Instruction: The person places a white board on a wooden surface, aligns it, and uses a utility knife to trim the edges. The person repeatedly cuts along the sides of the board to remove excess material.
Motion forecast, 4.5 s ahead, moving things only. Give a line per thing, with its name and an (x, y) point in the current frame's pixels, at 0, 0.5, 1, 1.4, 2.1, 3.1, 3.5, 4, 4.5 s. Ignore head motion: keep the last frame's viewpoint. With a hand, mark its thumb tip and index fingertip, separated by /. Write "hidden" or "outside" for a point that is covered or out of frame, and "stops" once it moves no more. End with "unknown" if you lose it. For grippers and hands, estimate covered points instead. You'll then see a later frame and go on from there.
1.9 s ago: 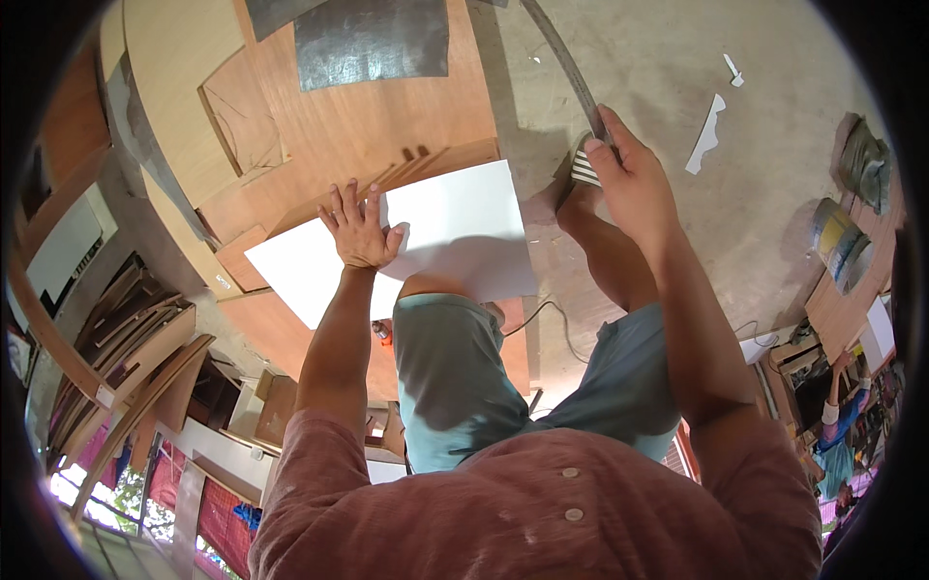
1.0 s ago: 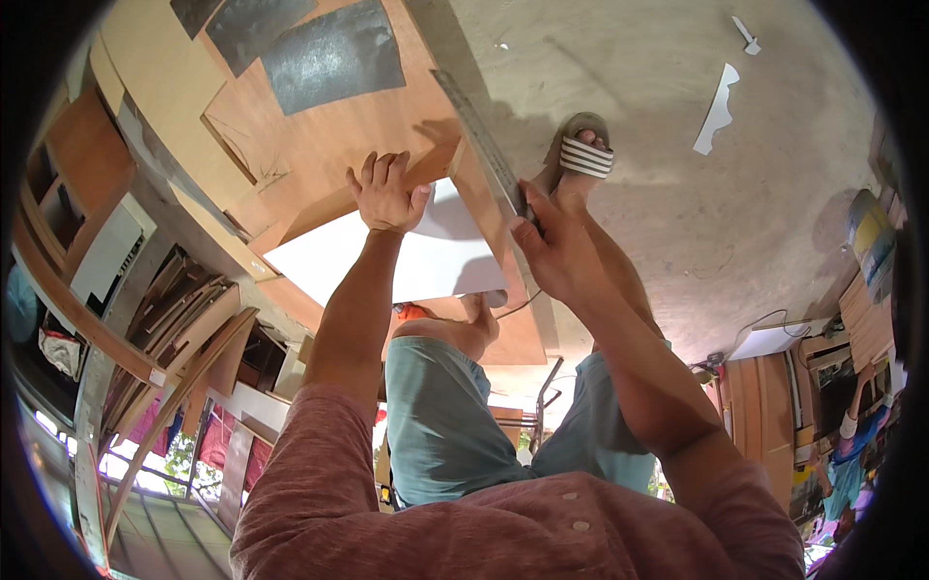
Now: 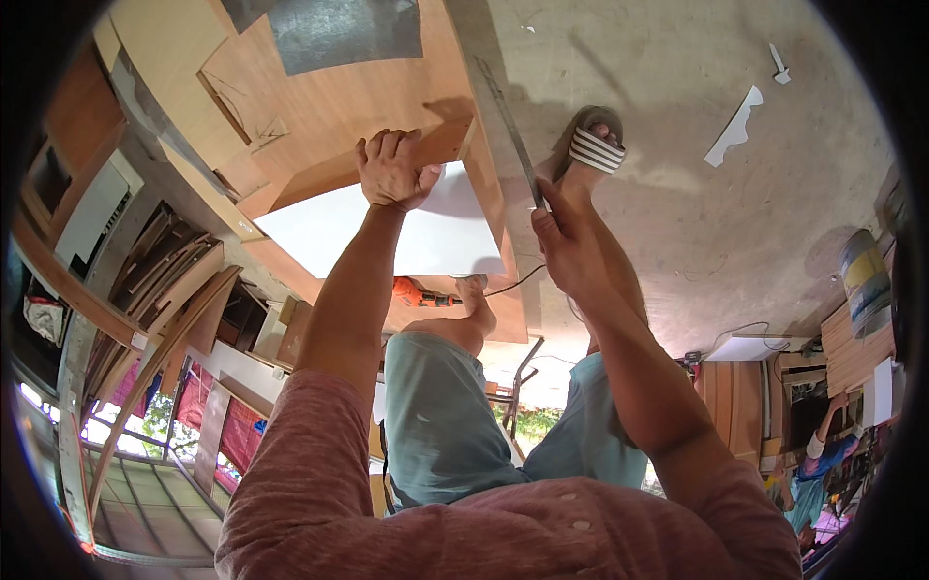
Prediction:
metal try square: (520, 148) (514, 149) (542, 143) (562, 249) (557, 245) (540, 259) (499, 242) (485, 237) (480, 236)
left hand: (440, 161)/(417, 134) (443, 160)/(420, 132) (444, 154)/(423, 130) (437, 135)/(419, 113) (422, 129)/(404, 107) (446, 137)/(437, 124) (458, 110)/(463, 104) (469, 109)/(469, 108) (475, 101)/(474, 103)
right hand: (538, 211)/(541, 186) (533, 213)/(537, 190) (552, 203)/(553, 175) (555, 297)/(555, 260) (551, 279)/(553, 248) (544, 275)/(535, 258) (501, 250)/(495, 246) (488, 245)/(487, 241) (478, 245)/(481, 237)

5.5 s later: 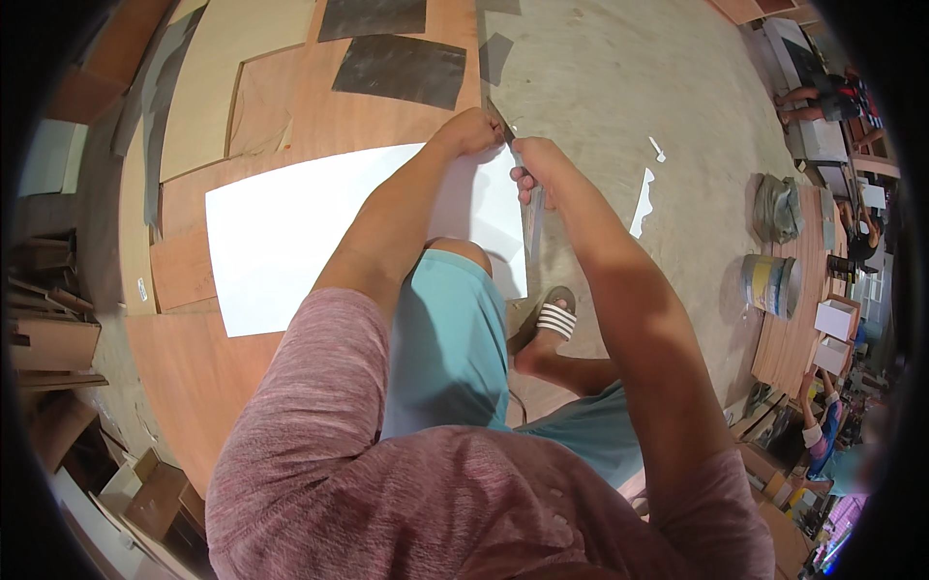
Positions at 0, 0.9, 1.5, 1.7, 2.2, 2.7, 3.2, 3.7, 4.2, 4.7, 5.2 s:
metal try square: (518, 154) (540, 178) (521, 152) (525, 150) (556, 191) (586, 234) (612, 233) (634, 231) (623, 221) (622, 227) (613, 230)
left hand: (500, 139)/(498, 141) (501, 143)/(499, 141) (499, 142)/(497, 141) (499, 142)/(497, 141) (497, 139)/(495, 141) (507, 145)/(503, 142) (491, 189)/(490, 178) (510, 190)/(515, 174) (211, 216)/(213, 225) (227, 277)/(235, 280) (236, 318)/(243, 318)
right hand: (517, 144)/(511, 156) (540, 174)/(539, 193) (517, 142)/(518, 157) (521, 143)/(521, 157) (561, 184)/(548, 195) (596, 242)/(582, 255) (620, 242)/(597, 232) (646, 245)/(623, 234) (640, 234)/(617, 224) (637, 235)/(618, 228) (626, 232)/(607, 233)

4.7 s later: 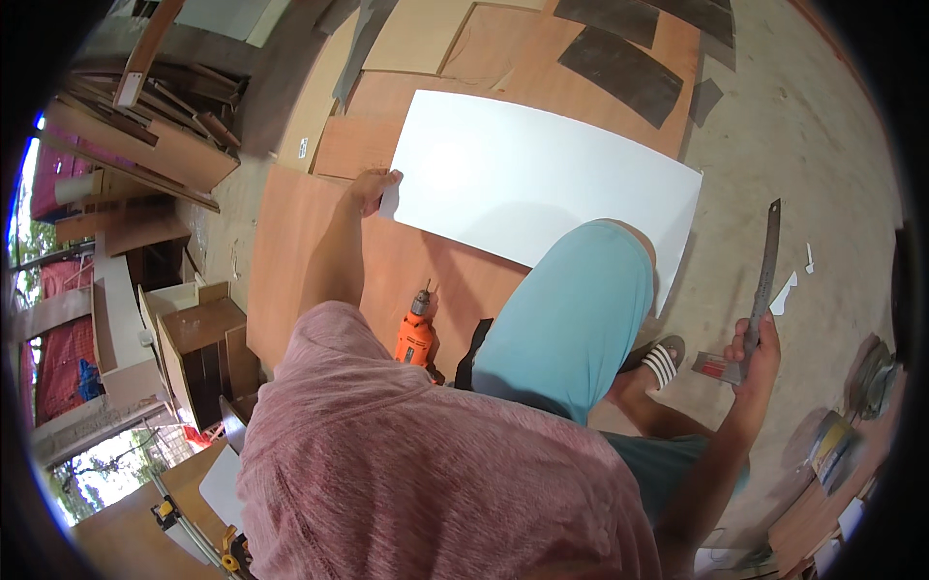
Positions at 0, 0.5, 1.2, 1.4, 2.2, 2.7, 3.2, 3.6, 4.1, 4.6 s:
metal try square: (759, 302) (752, 298) (729, 287) (724, 285) (725, 288) (724, 293) (736, 280) (729, 280) (712, 211) (709, 192)
left hand: (401, 171)/(406, 178) (390, 208)/(397, 211) (478, 245)/(478, 261) (510, 272)/(506, 289) (557, 190)/(565, 161) (621, 207)/(632, 161) (677, 200)/(683, 169) (686, 169)/(675, 164) (685, 168)/(682, 167) (690, 174)/(690, 170)
right hand: (768, 315)/(755, 302) (762, 306)/(746, 300) (731, 300)/(722, 283) (726, 298)/(716, 284) (725, 298)/(716, 285) (720, 294)/(702, 302) (731, 294)/(717, 286) (722, 294)/(707, 295) (707, 243)/(714, 234) (715, 228)/(717, 221)

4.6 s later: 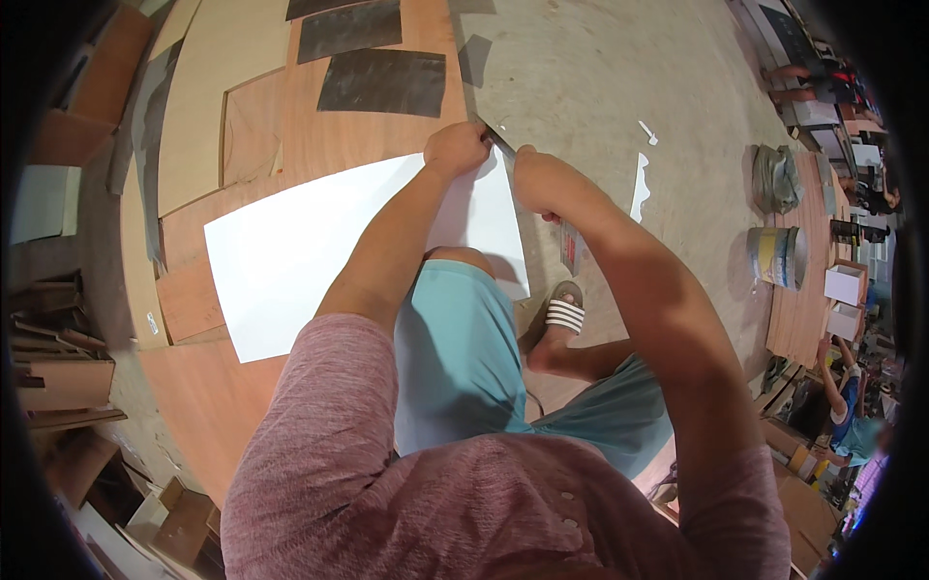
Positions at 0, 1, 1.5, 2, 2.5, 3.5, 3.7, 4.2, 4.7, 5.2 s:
metal try square: (511, 154) (495, 137) (531, 150) (583, 205) (566, 207) (518, 168) (518, 167) (505, 158) (518, 165) (505, 163)
left hand: (486, 143)/(484, 138) (492, 148)/(493, 142) (482, 144)/(483, 140) (489, 154)/(482, 158) (476, 145)/(469, 150) (489, 153)/(477, 151) (490, 154)/(478, 152) (491, 153)/(484, 150) stops
right hand: (535, 183)/(534, 174) (508, 155)/(507, 163) (552, 168)/(542, 162) (601, 244)/(591, 225) (579, 243)/(576, 224) (536, 204)/(533, 221) (537, 199)/(533, 212) (523, 187)/(519, 198) (532, 194)/(528, 203) (524, 190)/(522, 200)

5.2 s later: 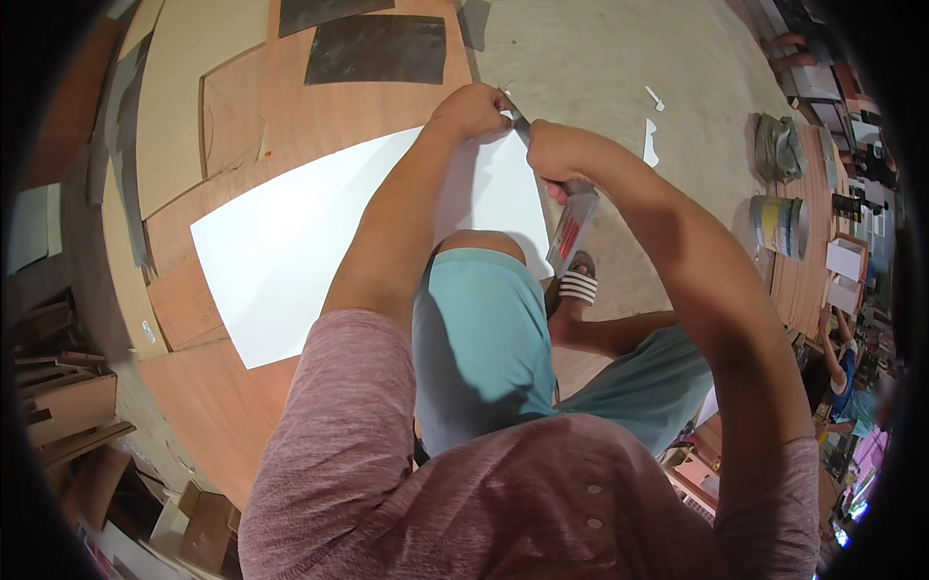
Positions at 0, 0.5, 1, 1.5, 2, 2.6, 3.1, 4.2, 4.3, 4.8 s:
metal try square: (525, 133) (565, 121) (661, 208) (643, 177) (612, 203) (607, 231) (607, 239) (581, 243) (589, 238) (615, 217)
left hand: (507, 127)/(498, 116) (501, 118)/(496, 108) (490, 122)/(496, 125) (460, 127)/(465, 113) (464, 131)/(436, 107) (477, 147)/(448, 119) (478, 149)/(442, 119) stops
right hand: (547, 163)/(544, 173) (586, 147)/(574, 145) (666, 243)/(654, 225) (653, 200)/(628, 183) (630, 240)/(605, 227) (611, 273)/(598, 252) (608, 275)/(597, 263) (594, 273)/(578, 262) (600, 264)/(586, 251) (625, 240)/(613, 220)

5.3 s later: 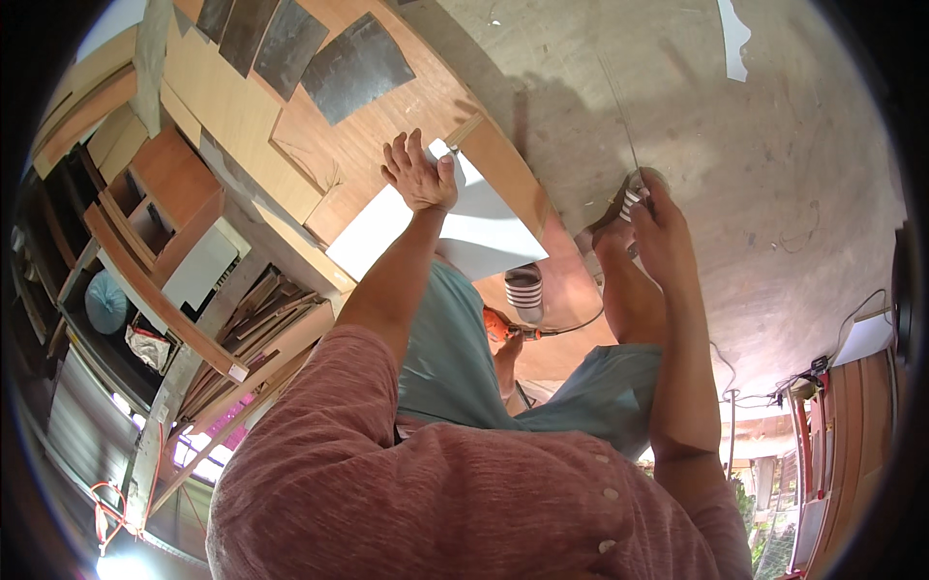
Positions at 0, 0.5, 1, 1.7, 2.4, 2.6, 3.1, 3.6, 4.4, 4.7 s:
metal try square: (636, 162) (600, 174) (486, 182) (509, 168) (493, 183) (487, 199) (502, 174) (509, 171) (516, 171) (507, 184)
left hand: (452, 154)/(415, 132) (454, 156)/(422, 133) (450, 107)/(460, 123) (502, 103)/(505, 109) (470, 90)/(471, 90) (474, 94)/(469, 97) (498, 98)/(502, 86) (501, 98)/(499, 80) (497, 90)/(497, 82) (497, 103)/(498, 92)
right hand: (643, 210)/(645, 175) (606, 232)/(608, 202) (495, 227)/(499, 212) (492, 216)/(501, 204) (465, 237)/(488, 194) (438, 288)/(471, 223) (470, 208)/(475, 194) (471, 210)/(477, 190) (492, 204)/(491, 182) (495, 235)/(491, 232)

